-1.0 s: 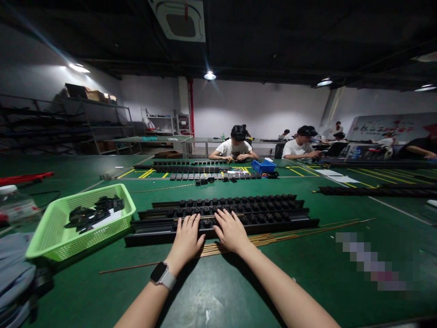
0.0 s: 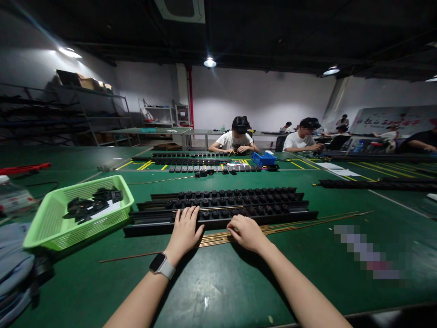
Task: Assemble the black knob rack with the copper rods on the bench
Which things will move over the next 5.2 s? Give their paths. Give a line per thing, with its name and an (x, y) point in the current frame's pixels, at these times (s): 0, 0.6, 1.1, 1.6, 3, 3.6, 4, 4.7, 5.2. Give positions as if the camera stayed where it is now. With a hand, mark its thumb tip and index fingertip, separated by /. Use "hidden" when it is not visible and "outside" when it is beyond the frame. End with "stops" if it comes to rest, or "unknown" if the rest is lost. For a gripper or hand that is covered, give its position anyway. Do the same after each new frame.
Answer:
thin copper rod: hidden (246, 236) (244, 212) (251, 204) (251, 206) (253, 207) (257, 206) (257, 206) (261, 205)
left hand: (201, 224)/(200, 207) (202, 224)/(200, 207) (203, 224)/(204, 207) (202, 222)/(203, 207) (201, 220)/(200, 207) (201, 221)/(200, 207) (200, 222)/(200, 207) (217, 224)/(216, 205) (251, 223)/(250, 206)
right hand: (230, 229)/(229, 231) (233, 239)/(233, 240) (239, 212)/(234, 213) (251, 204)/(246, 204) (251, 209)/(244, 205) (252, 211)/(246, 197) (255, 218)/(252, 204) stops

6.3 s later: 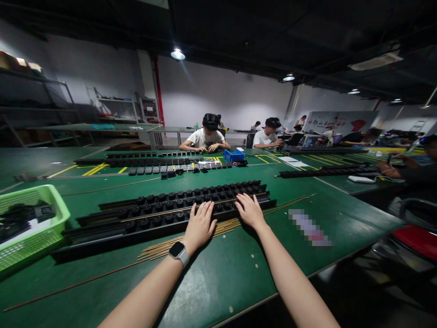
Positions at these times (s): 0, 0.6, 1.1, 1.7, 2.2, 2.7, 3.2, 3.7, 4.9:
right hand: (237, 203)/(235, 196) (235, 203)/(231, 195) (227, 207)/(224, 198) (225, 208)/(220, 200) (228, 207)/(225, 197) (237, 201)/(236, 193) (241, 201)/(239, 193) (231, 206)/(229, 197) (218, 213)/(213, 202)

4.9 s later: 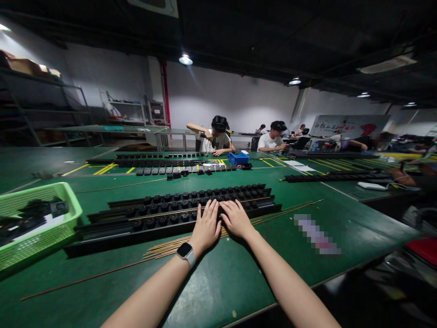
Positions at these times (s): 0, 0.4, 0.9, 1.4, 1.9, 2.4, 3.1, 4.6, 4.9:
right hand: (222, 215)/(217, 204) (223, 215)/(219, 202) (228, 211)/(225, 201) (235, 206)/(233, 198) (245, 201)/(243, 195) (251, 200)/(249, 195) (243, 204)/(239, 197) (224, 214)/(219, 204) (224, 214)/(219, 204)

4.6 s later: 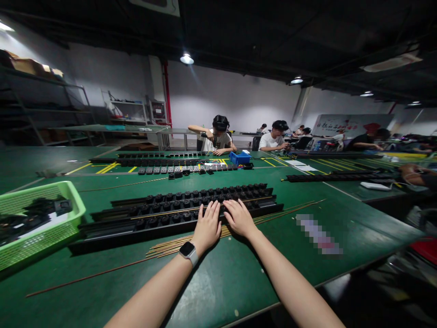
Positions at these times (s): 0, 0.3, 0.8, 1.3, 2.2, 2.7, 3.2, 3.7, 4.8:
right hand: (226, 213)/(221, 203) (226, 213)/(221, 203) (229, 210)/(225, 201) (235, 207)/(232, 199) (249, 202)/(247, 195) (239, 205)/(238, 197) (230, 212)/(228, 201) (230, 210)/(227, 201) (228, 210)/(224, 200)

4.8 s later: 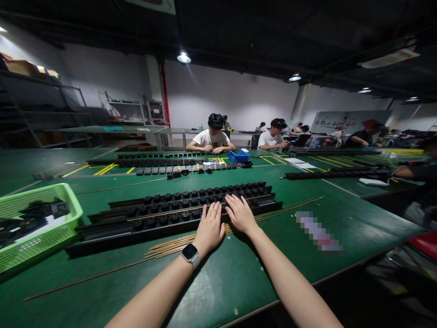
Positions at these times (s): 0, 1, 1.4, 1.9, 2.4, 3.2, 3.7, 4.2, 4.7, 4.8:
right hand: (227, 209)/(223, 199) (245, 201)/(242, 195) (254, 203)/(250, 192) (252, 211)/(243, 195) (247, 212)/(236, 198) (240, 213)/(229, 199) unknown

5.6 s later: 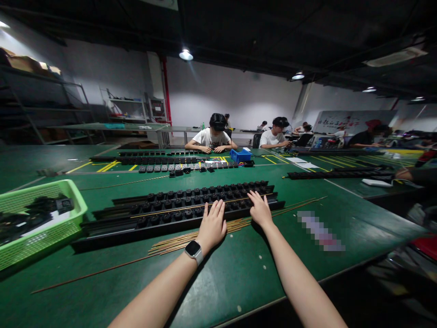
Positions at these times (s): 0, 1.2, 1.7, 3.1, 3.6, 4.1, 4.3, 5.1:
left hand: (227, 221)/(227, 202) (226, 220)/(225, 203) (225, 220)/(225, 203) (224, 221)/(225, 203) (224, 222)/(226, 203) (224, 222)/(226, 203) (221, 217)/(222, 199) (174, 225)/(172, 208)
right hand: (255, 208)/(246, 193) (237, 216)/(225, 200) (235, 216)/(224, 200) (254, 208)/(245, 194) (248, 211)/(235, 197) (244, 213)/(230, 199) (244, 213)/(230, 199) (214, 213)/(205, 193)

